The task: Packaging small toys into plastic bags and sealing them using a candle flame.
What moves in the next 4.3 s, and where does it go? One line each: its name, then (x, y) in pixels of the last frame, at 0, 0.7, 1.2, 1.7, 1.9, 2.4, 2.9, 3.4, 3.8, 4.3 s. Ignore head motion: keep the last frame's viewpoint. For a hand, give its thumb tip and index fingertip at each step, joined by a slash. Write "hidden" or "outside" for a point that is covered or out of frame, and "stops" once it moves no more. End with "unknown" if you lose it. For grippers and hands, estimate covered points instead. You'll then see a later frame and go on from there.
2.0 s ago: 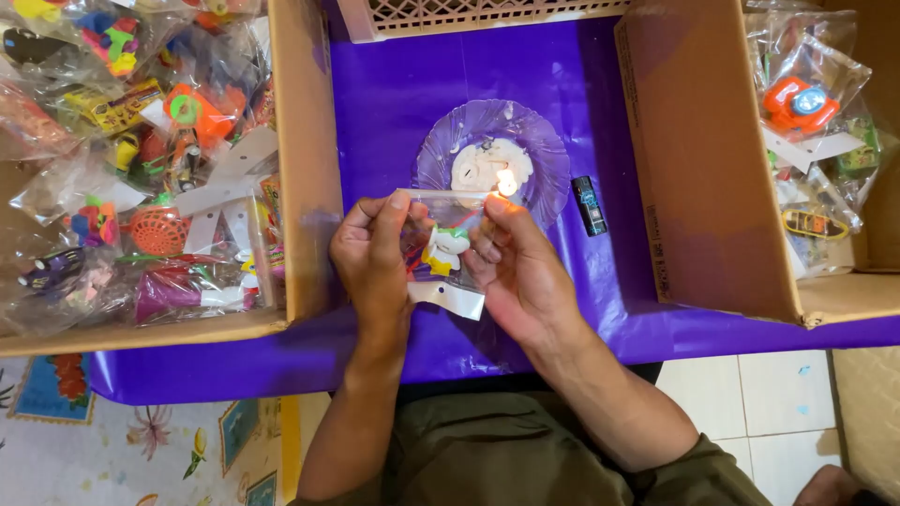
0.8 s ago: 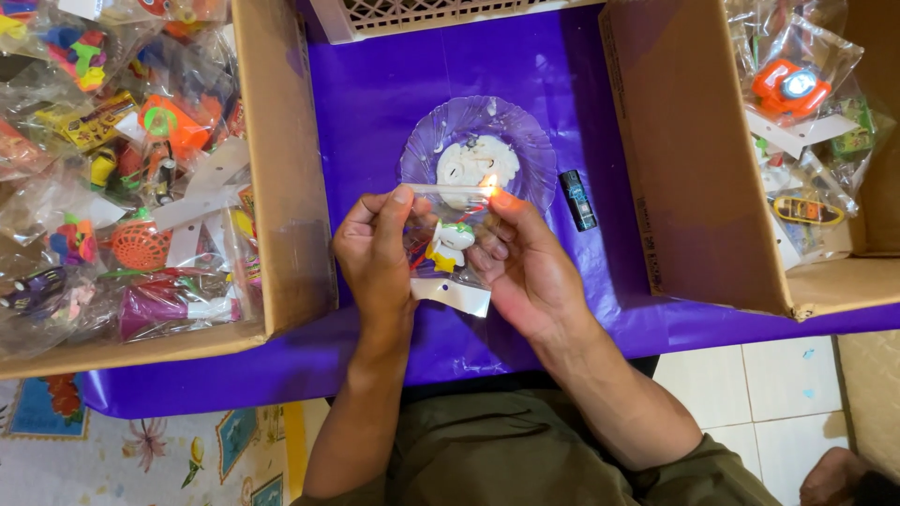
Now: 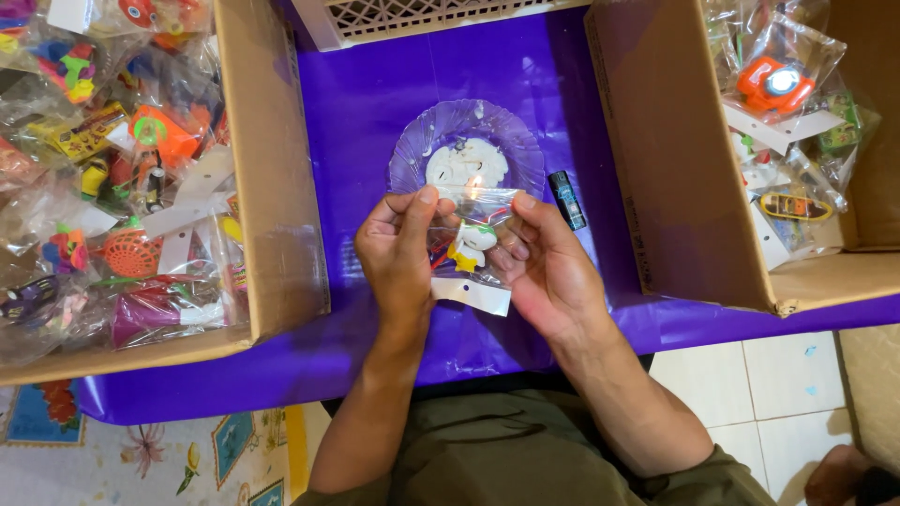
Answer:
clear plastic bag with white, green and yellow toy and red stick: (471, 249) (504, 253) (522, 262) (511, 260) (503, 257) (483, 251) (455, 249) (436, 249) (468, 250) (506, 258)
left hand: (432, 190)/(433, 200) (471, 193)/(467, 202) (495, 202)/(496, 214) (481, 200)/(481, 212) (473, 195)/(472, 206) (450, 188)/(452, 195) (418, 188)/(422, 196) (395, 190)/(398, 198) (431, 191)/(432, 196) (476, 196)/(473, 205)
right hand: (516, 194)/(530, 228) (556, 205)/(563, 238) (580, 217)/(576, 242) (571, 212)/(565, 244) (558, 213)/(551, 236) (534, 206)/(529, 223) (502, 198)/(506, 223) (478, 197)/(486, 221) (513, 201)/(517, 224) (557, 216)/(551, 228)

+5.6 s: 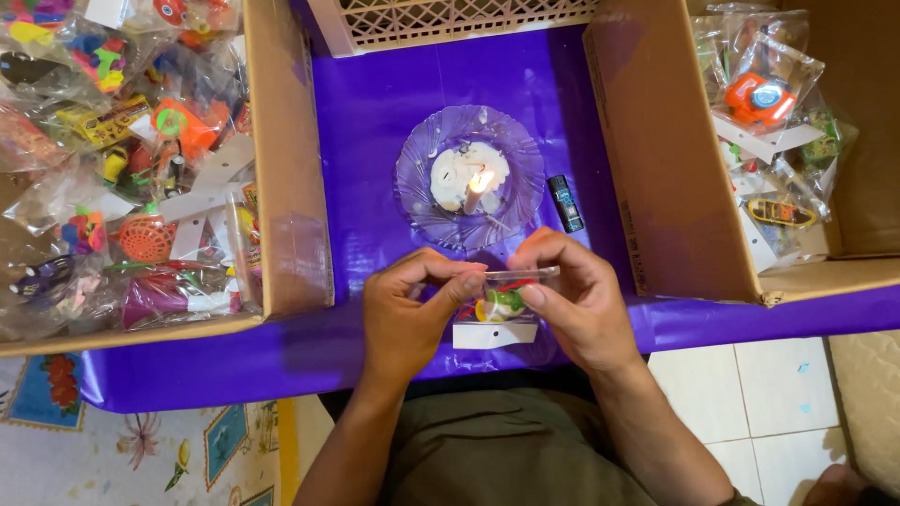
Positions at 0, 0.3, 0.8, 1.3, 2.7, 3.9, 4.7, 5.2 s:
clear plastic bag with white, green and yellow toy and red stick: (499, 304) (488, 310) (480, 302) (484, 308) (480, 291) (442, 255) (433, 245) (449, 244)
left hand: (488, 273)/(478, 265) (491, 287)/(477, 264) (488, 282)/(441, 200) (481, 281)/(446, 209) (455, 266)/(453, 251) (401, 210)/(399, 210) (390, 195)/(391, 203) (410, 196)/(410, 203)
right hand: (519, 287)/(515, 271) (514, 271)/(515, 283) (506, 285)/(501, 271) (522, 266)/(522, 271) (512, 253)/(508, 258) (481, 209)/(484, 217) (471, 195)/(476, 210) (491, 193)/(497, 215)

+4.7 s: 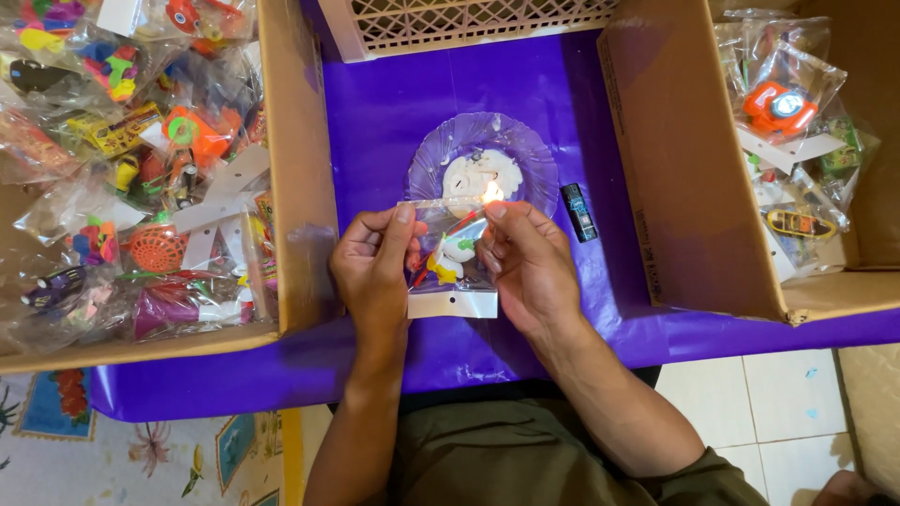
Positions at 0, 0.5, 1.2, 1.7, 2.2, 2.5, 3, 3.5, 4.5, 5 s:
clear plastic bag with white, green and yellow toy and red stick: (451, 257) (468, 256) (498, 255) (522, 258) (536, 286) (529, 304) (523, 315) (519, 326) (522, 308) (525, 299)
left hand: (408, 206)/(408, 213) (428, 206)/(427, 213) (464, 202)/(461, 208) (494, 202)/(484, 210) (522, 237)/(506, 245) (523, 269)/(503, 247) (517, 272)/(501, 286) (518, 283)/(504, 294) (488, 272)/(492, 265) (499, 258)/(499, 249)
right hand: (490, 207)/(496, 222) (512, 205)/(517, 227) (546, 205)/(554, 233) (575, 215)/(581, 238) (606, 253)/(578, 242) (568, 261)/(558, 265) (550, 274)/(547, 283) (559, 276)/(547, 287) (546, 278)/(528, 267) (566, 258)/(559, 262)

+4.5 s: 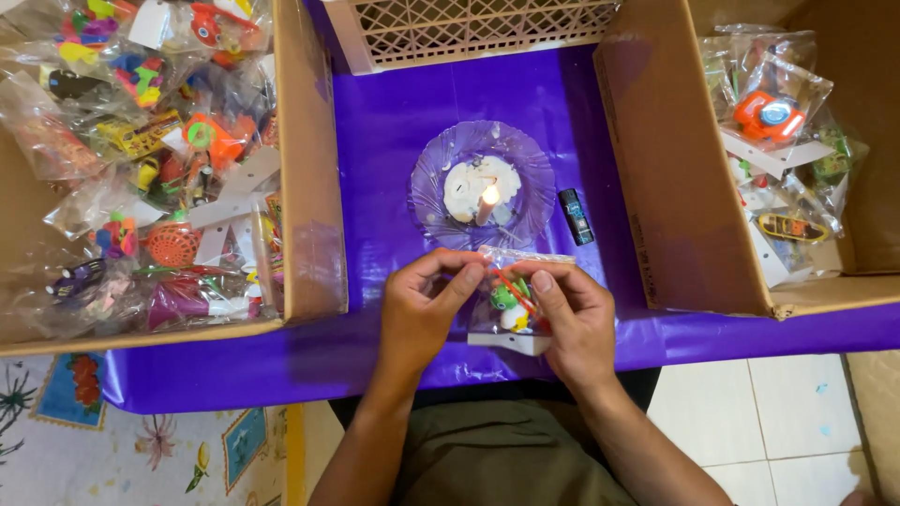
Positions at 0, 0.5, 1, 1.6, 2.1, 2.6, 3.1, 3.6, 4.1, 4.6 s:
clear plastic bag with white, green and yellow toy and red stick: (515, 301) (518, 293) (525, 274) (529, 259) (519, 256) (504, 248) (487, 246) (465, 247) (441, 256) (451, 252)
left hand: (482, 265)/(486, 260) (493, 252)/(493, 244) (502, 225)/(502, 228) (505, 206)/(504, 211) (494, 201)/(493, 204) (480, 194)/(479, 195) (456, 194)/(455, 192) (430, 199)/(428, 201) (401, 208)/(403, 213) (411, 203)/(412, 208)
right hand: (538, 272)/(521, 262) (558, 254)/(552, 258) (574, 236)/(574, 250) (576, 220)/(573, 239) (568, 217)/(564, 231) (550, 208)/(549, 224) (529, 201)/(527, 218) (503, 198)/(500, 216) (470, 205)/(476, 225) (478, 200)/(481, 219)

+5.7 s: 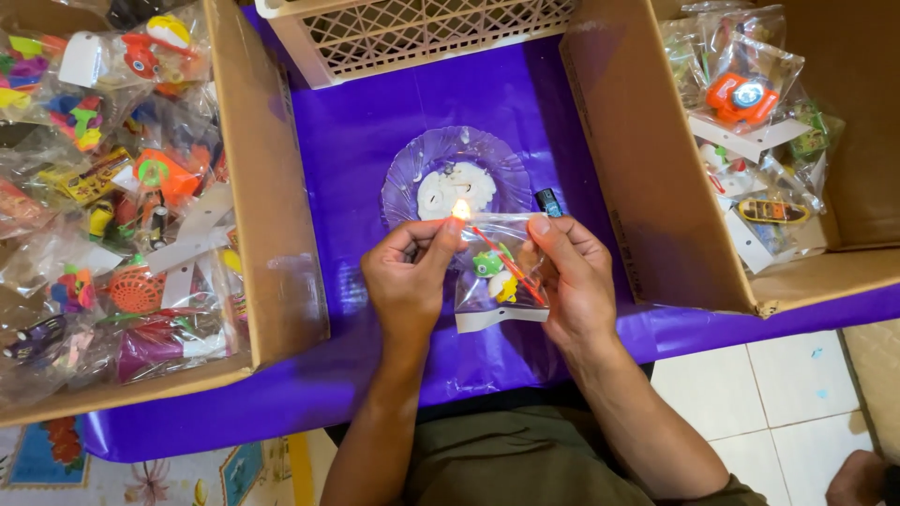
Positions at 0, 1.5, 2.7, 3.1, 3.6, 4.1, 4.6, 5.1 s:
clear plastic bag with white, green and yellow toy and red stick: (498, 271) (524, 336) (517, 336) (523, 332) (522, 338) (514, 336) (505, 327) (488, 323)
left hand: (459, 221)/(457, 223) (523, 312)/(516, 305) (512, 312)/(502, 303) (504, 305)/(503, 297) (515, 313)/(508, 309) (507, 307)/(498, 320) (480, 291)/(481, 307) (462, 291)/(469, 305)
right hand: (532, 218)/(530, 239) (529, 310)/(529, 307) (535, 306)/(544, 318) (550, 294)/(550, 305) (533, 299)/(539, 309) (524, 303)/(526, 306) (520, 324)/(516, 303) (516, 307)/(509, 297)

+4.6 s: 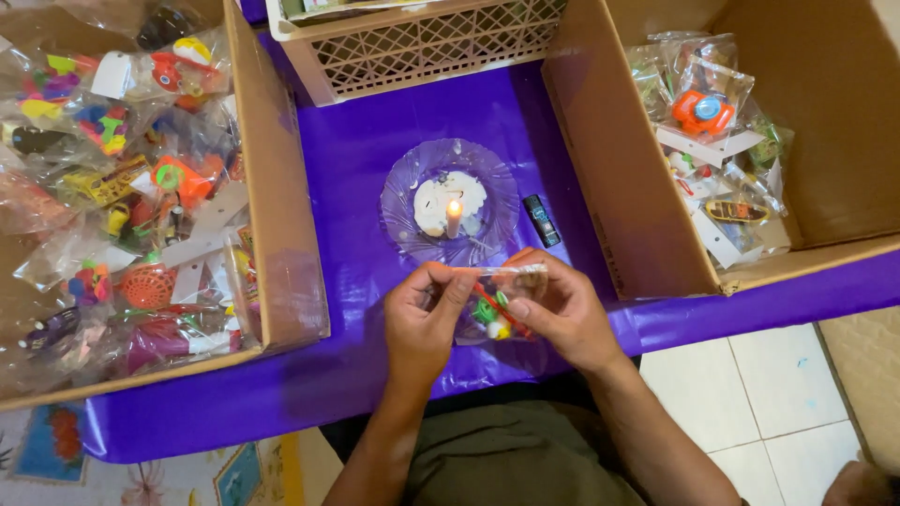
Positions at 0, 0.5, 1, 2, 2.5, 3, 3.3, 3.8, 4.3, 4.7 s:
clear plastic bag with white, green and yellow toy and red stick: (492, 306) (477, 305) (455, 282) (419, 267) (412, 262) (418, 261) (430, 257) (454, 251) (478, 251) (503, 264)
left hand: (468, 273)/(470, 290) (453, 274)/(459, 289) (428, 253)/(435, 258) (378, 243)/(377, 237) (371, 238)/(369, 234) (382, 236)/(378, 233) (393, 233)/(390, 229) (418, 225)/(413, 222) (447, 220)/(439, 218) (483, 234)/(474, 233)
right hand: (505, 301)/(502, 285) (503, 289)/(496, 282) (494, 245)/(489, 250) (457, 226)/(456, 231) (448, 217)/(452, 227) (456, 217)/(459, 224) (468, 215)/(469, 223) (492, 210)/(493, 218) (523, 212)/(521, 219) (563, 236)/(549, 230)

